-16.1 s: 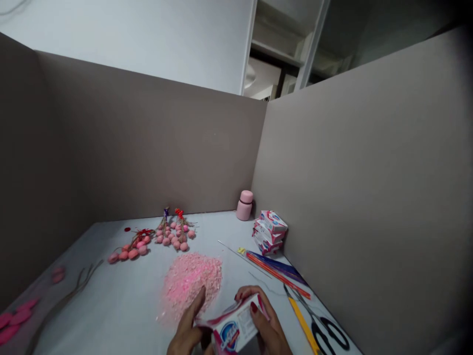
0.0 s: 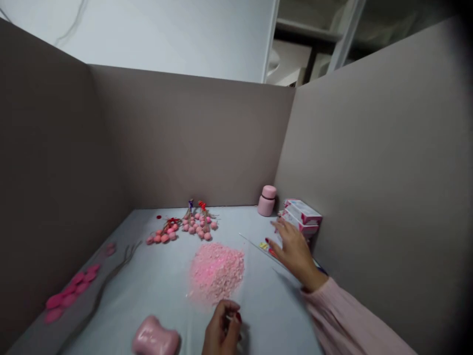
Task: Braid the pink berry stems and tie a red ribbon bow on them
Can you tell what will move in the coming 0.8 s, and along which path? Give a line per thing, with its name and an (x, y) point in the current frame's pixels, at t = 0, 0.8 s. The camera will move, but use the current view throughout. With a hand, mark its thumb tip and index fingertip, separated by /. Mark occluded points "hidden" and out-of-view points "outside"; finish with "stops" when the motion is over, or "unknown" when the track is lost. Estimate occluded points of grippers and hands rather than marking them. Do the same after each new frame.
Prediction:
left hand: (237, 315)/(238, 316) (144, 322)/(141, 314)
right hand: (269, 240)/(271, 225) (203, 278)/(197, 266)

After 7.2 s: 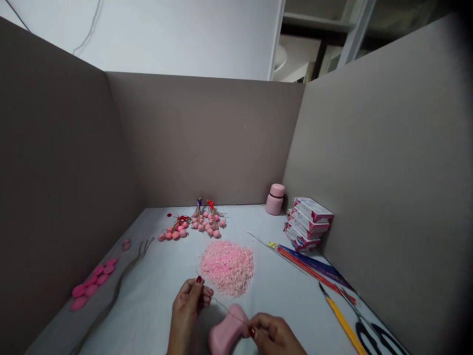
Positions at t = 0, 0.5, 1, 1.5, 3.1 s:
thin wire: (225, 309) (224, 312) (214, 284) (231, 298) (251, 281)
left hand: (206, 280)/(205, 289) (198, 284)/(197, 278) (231, 293)/(232, 301) (215, 285)/(220, 288) (249, 311)/(254, 326)

